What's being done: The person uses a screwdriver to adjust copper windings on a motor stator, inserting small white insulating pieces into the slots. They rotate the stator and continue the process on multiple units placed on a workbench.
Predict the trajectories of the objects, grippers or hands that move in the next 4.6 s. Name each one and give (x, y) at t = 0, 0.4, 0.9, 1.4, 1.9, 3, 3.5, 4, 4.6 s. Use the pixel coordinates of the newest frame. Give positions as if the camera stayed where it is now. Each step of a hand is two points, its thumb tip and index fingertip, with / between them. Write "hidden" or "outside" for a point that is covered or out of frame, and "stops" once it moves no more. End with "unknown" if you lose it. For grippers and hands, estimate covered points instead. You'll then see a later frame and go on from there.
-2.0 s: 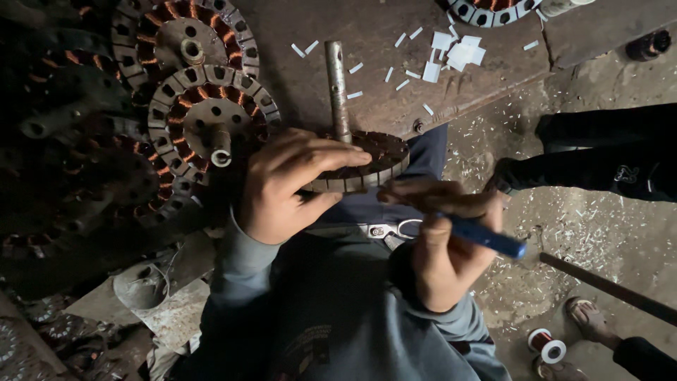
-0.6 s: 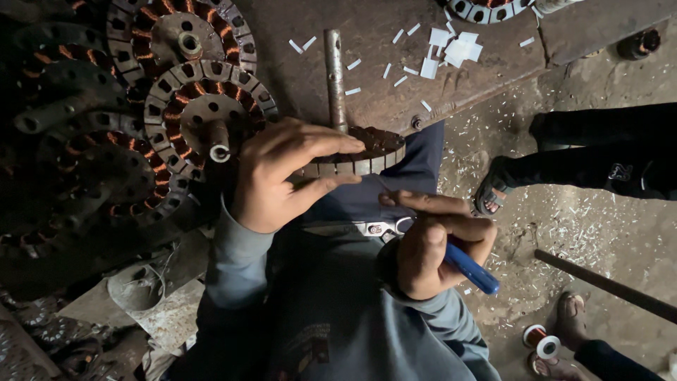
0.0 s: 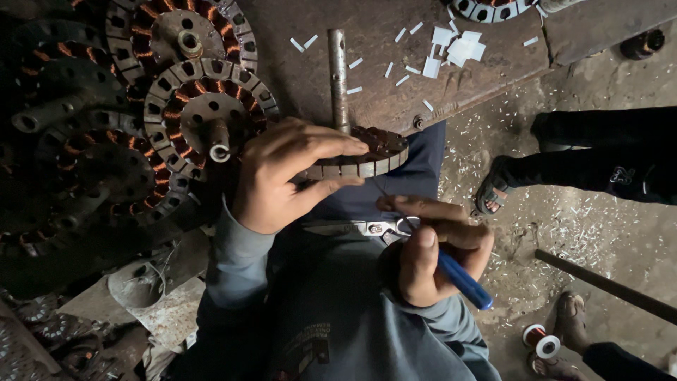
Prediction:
blue-handled screwdriver: (439, 257) (446, 221) (413, 172) (477, 212) (485, 228) (435, 246) (351, 272) (443, 261) (443, 242)
left hand: (355, 180)/(354, 145) (357, 179)/(352, 143) (349, 169)/(342, 135) (352, 177)/(349, 144) (342, 181)/(357, 150) (354, 170)/(359, 141) (358, 178)/(363, 143) (358, 175)/(364, 145) (362, 177)/(367, 136)
right hand: (431, 230)/(442, 230) (438, 203)/(439, 199) (420, 164)/(409, 145) (484, 209)/(460, 193) (467, 211)/(465, 207) (417, 226)/(424, 209) (317, 230)/(360, 232) (431, 258)/(440, 229) (427, 226)/(431, 217)

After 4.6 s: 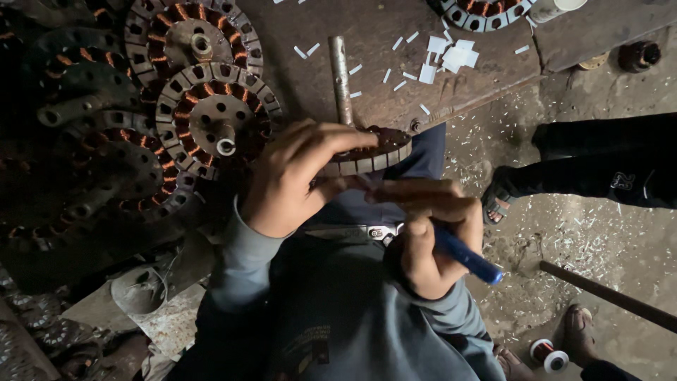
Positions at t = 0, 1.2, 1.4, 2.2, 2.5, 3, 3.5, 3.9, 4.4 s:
copper-wound motor stator with shaft: (352, 153) (356, 150) (360, 146) (350, 140) (354, 140) (352, 138) (350, 135) (347, 128) (365, 143)
blue-handled screwdriver: (436, 233) (457, 198) (457, 201) (453, 191) (437, 228) (404, 235) (412, 201) (407, 195) (406, 190)
left hand: (359, 175)/(364, 134) (350, 170)/(359, 133) (346, 156)/(354, 118) (346, 161)/(343, 124) (355, 162)/(340, 128) (356, 160)/(342, 130) (354, 151)/(342, 133) (351, 142)/(338, 120) (367, 157)/(363, 129)
right hand: (420, 217)/(425, 210) (431, 177)/(438, 187) (431, 178)/(437, 185) (429, 178)/(436, 184) (428, 209)/(435, 201) (397, 218)/(405, 213) (412, 180)/(413, 183) (391, 198)/(397, 180) (411, 204)/(414, 187)

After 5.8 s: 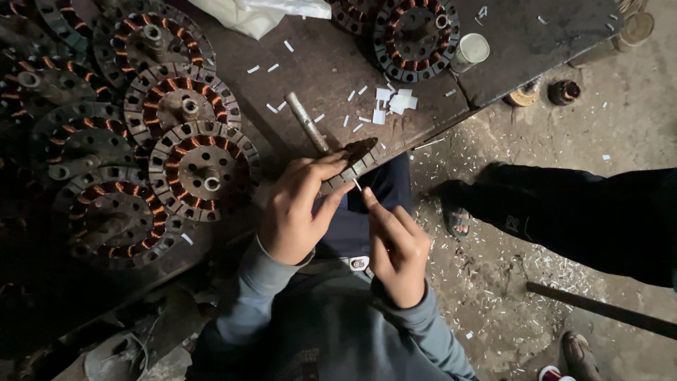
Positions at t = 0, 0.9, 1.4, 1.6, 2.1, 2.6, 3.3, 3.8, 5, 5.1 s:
copper-wound motor stator with shaft: (338, 173) (331, 174) (316, 164) (315, 162) (311, 163) (315, 162) (312, 165) (312, 166) (323, 165) (324, 165)
blue-handled screwdriver: (370, 207) (362, 204) (404, 212) (411, 206) (409, 184) (399, 147) (401, 174) (437, 186) (326, 280) (323, 281)
left hand: (345, 184)/(339, 164) (329, 186)/(321, 163) (318, 177)/(307, 149) (323, 176)/(306, 149) (319, 175)/(306, 144) (329, 175)/(320, 141) (323, 175)/(308, 150) (325, 175)/(309, 152) (338, 172)/(320, 152) (338, 173)/(322, 153)
right hand: (380, 223)/(371, 192) (372, 214)/(355, 185) (390, 221)/(397, 195) (404, 215)/(428, 201) (420, 190)/(456, 177) (393, 146)/(426, 117) (417, 169)/(436, 161) (472, 185)/(458, 186) (326, 277)/(322, 272) (324, 285)/(319, 276)

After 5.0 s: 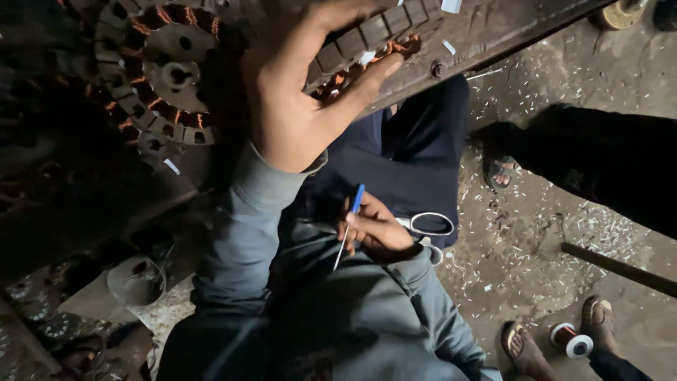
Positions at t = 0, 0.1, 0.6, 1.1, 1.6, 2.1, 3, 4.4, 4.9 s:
copper-wound motor stator with shaft: (365, 44) (367, 46) (362, 52) (344, 53) (339, 47) (389, 124) outside outside outside
blue-handled screwdriver: (350, 222) (346, 222) (343, 214) (345, 202) (345, 198) (485, 186) outside outside outside
left hand: (387, 64)/(362, 15) (387, 64)/(366, 17) (380, 73)/(358, 20) (356, 73)/(329, 23) (347, 56)/(318, 12) (396, 147)/(348, 102) outside outside (449, 380)/outside
right hand: (351, 219)/(345, 212) (347, 227)/(341, 216) (344, 215)/(336, 211) (344, 208)/(337, 205) (341, 211)/(339, 202) (461, 211)/(458, 190) outside outside outside

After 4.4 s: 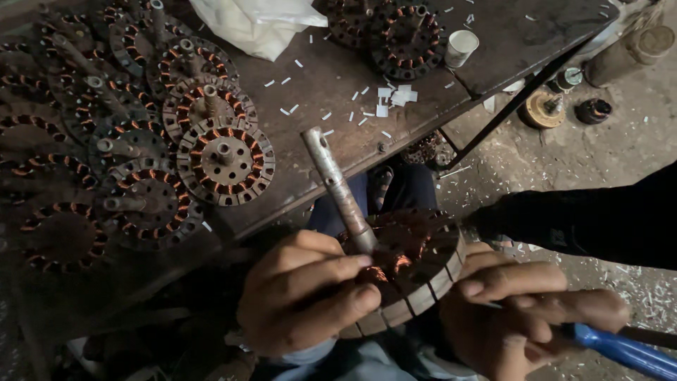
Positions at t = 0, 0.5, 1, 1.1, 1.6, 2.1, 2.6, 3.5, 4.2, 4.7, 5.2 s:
copper-wound motor stator with shaft: (389, 272) (390, 284) (396, 289) (393, 291) (374, 301) (366, 292) (340, 231) (339, 224) (333, 206) (339, 203) (347, 205)
blue-handled screwdriver: (571, 333) (573, 373) (493, 350) (486, 354) (490, 354) (474, 345) (538, 339) (498, 336) (481, 323) (484, 302) (447, 340)
left hand: (376, 294)/(372, 291) (396, 302)/(364, 272) (391, 314)/(358, 269) (375, 318)/(343, 268) (354, 329)/(321, 277) (350, 315)/(318, 271) (317, 241)/(268, 200) (302, 235)/(285, 179) (284, 211)/(292, 168) (288, 206)/(295, 169) (296, 199)/(317, 168)
right hand: (540, 314)/(555, 297) (530, 362)/(517, 318) (507, 351)/(465, 318) (485, 345)/(455, 328) (522, 346)/(473, 317) (487, 347)/(459, 314) (531, 354)/(510, 316) (482, 319)/(486, 315) (458, 305)/(474, 299) (461, 280)/(467, 282) (420, 308)/(452, 301)

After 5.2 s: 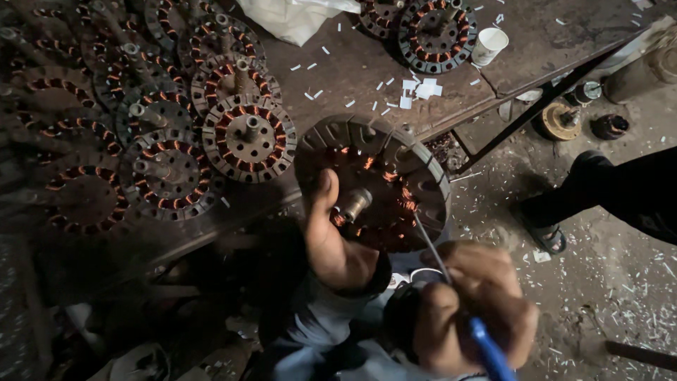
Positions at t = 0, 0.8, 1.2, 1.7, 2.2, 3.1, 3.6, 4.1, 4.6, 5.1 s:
copper-wound motor stator with shaft: (371, 186) (377, 200) (360, 179) (361, 169) (379, 164) (371, 161) (372, 159) (370, 164) (384, 169) (401, 171)
blue-handled screwdriver: (471, 317) (473, 330) (542, 296) (514, 223) (437, 305) (407, 286) (447, 280) (440, 289) stops
left hand: (322, 175)/(343, 148) (333, 189)/(339, 156) (308, 177)/(335, 157) (318, 165)/(334, 144) (338, 163)/(339, 141) (335, 169)/(309, 156) (349, 169)/(311, 144) (329, 162)/(327, 138) (338, 165)/(359, 146) (377, 172)/(346, 146)
right hand: (446, 284)/(477, 281) (447, 309)/(480, 307) (522, 274)/(521, 268) (508, 200)/(493, 197) (448, 290)/(422, 270) (394, 252)/(404, 241) (418, 241)/(419, 232) (428, 263)/(438, 248) (424, 261)/(435, 254) (432, 257)/(444, 248)

